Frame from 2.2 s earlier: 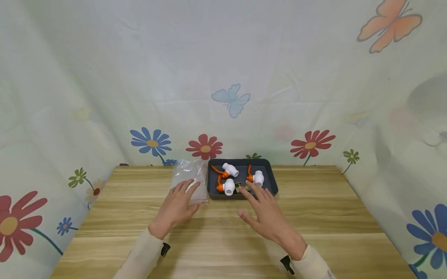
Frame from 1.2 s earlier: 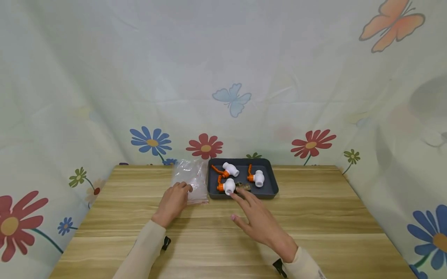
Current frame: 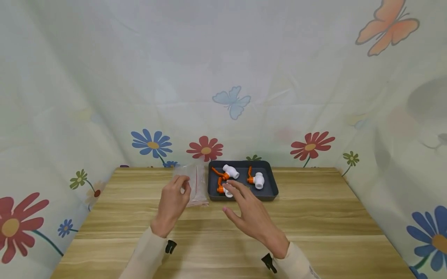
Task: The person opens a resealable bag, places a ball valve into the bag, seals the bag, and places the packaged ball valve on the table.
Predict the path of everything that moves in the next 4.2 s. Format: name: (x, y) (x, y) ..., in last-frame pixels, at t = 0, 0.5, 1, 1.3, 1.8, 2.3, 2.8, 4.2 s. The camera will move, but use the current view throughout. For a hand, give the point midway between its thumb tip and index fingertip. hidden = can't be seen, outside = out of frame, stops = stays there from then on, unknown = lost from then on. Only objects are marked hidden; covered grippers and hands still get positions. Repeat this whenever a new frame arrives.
clear resealable plastic bag: (192, 179) (196, 177) (214, 180) (222, 180) (222, 172) (229, 179) (229, 183) (211, 211)
left hand: (193, 181) (198, 181) (213, 183) (221, 184) (228, 190) (220, 191) (215, 188) (212, 193)
right hand: (227, 195) (223, 193) (224, 189) (227, 187) (239, 189) (246, 190) (251, 189) (244, 183)

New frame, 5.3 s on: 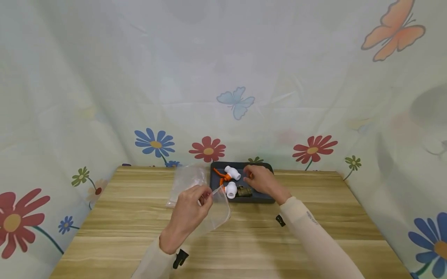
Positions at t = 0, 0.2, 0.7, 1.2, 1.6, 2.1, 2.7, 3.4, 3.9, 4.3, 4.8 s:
white ball valve with orange handle: (229, 189) (229, 189) (229, 189) (229, 189) (230, 191) (230, 191) (233, 191) (238, 188) (235, 183) (240, 173) (243, 171)
right hand: (246, 175) (243, 179) (234, 182) (225, 182) (223, 182) (222, 184) (222, 176) (230, 169) (238, 169) (245, 166) (256, 166)

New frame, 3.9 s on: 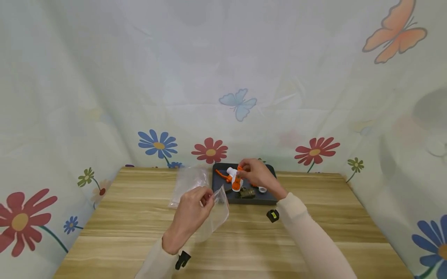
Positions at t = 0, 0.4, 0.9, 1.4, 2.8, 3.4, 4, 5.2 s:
clear resealable plastic bag: (213, 215) (214, 213) (215, 211) (217, 209) (222, 210) (224, 213) (223, 212) (219, 205)
white ball valve with orange handle: (237, 184) (241, 174) (244, 172) (242, 176) (227, 202) (226, 211) (220, 222) (217, 216)
left hand: (218, 196) (218, 194) (217, 191) (218, 189) (226, 191) (229, 192) (222, 188) (218, 183)
right hand: (240, 170) (246, 167) (257, 167) (260, 178) (234, 201) (229, 202) (232, 201) (234, 193)

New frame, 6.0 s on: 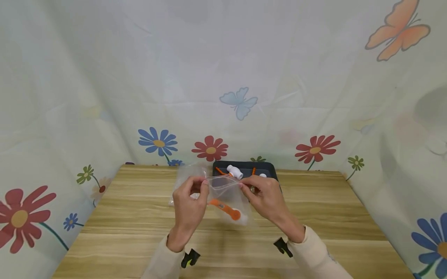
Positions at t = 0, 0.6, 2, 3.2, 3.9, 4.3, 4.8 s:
clear resealable plastic bag: (226, 201) (232, 205) stops
left hand: (211, 180) (233, 184) (235, 190) (229, 192) (228, 194) (225, 193) (224, 193)

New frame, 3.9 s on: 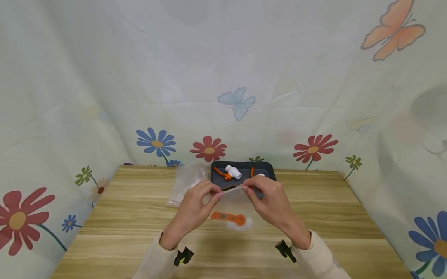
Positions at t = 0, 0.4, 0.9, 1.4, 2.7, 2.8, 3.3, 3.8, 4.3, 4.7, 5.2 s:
clear resealable plastic bag: (232, 208) (231, 206) (232, 206) (232, 205) (236, 201) (237, 200) (238, 201) (238, 203) (236, 206) (238, 206) (244, 205)
white ball valve with orange handle: (237, 221) (237, 219) (237, 219) (238, 218) (243, 213) (245, 213) (247, 213) (245, 217) (240, 220) (242, 219) (251, 218)
left hand: (226, 194) (223, 193) (222, 193) (221, 194) (214, 193) (214, 193) (216, 194) (223, 193) (232, 191) (238, 193) (225, 195)
right hand: (245, 187) (247, 185) (248, 186) (252, 184) (257, 180) (258, 179) (260, 180) (257, 182) (251, 184) (250, 187) (264, 182)

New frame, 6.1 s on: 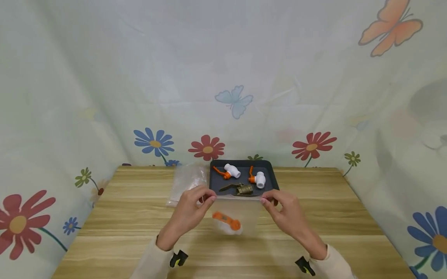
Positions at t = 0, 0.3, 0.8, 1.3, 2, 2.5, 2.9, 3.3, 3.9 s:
clear resealable plastic bag: (236, 215) (234, 215) (233, 209) (232, 204) stops
white ball valve with orange handle: (230, 226) (228, 226) (230, 221) (232, 218) stops
left hand: (220, 197) (217, 194) (217, 186) (217, 181) (213, 178) (206, 178) (199, 188) (195, 193) (192, 187)
right hand: (263, 198) (258, 196) (253, 180) (251, 176) (251, 174) (249, 173) (245, 184) (243, 189) (240, 190)

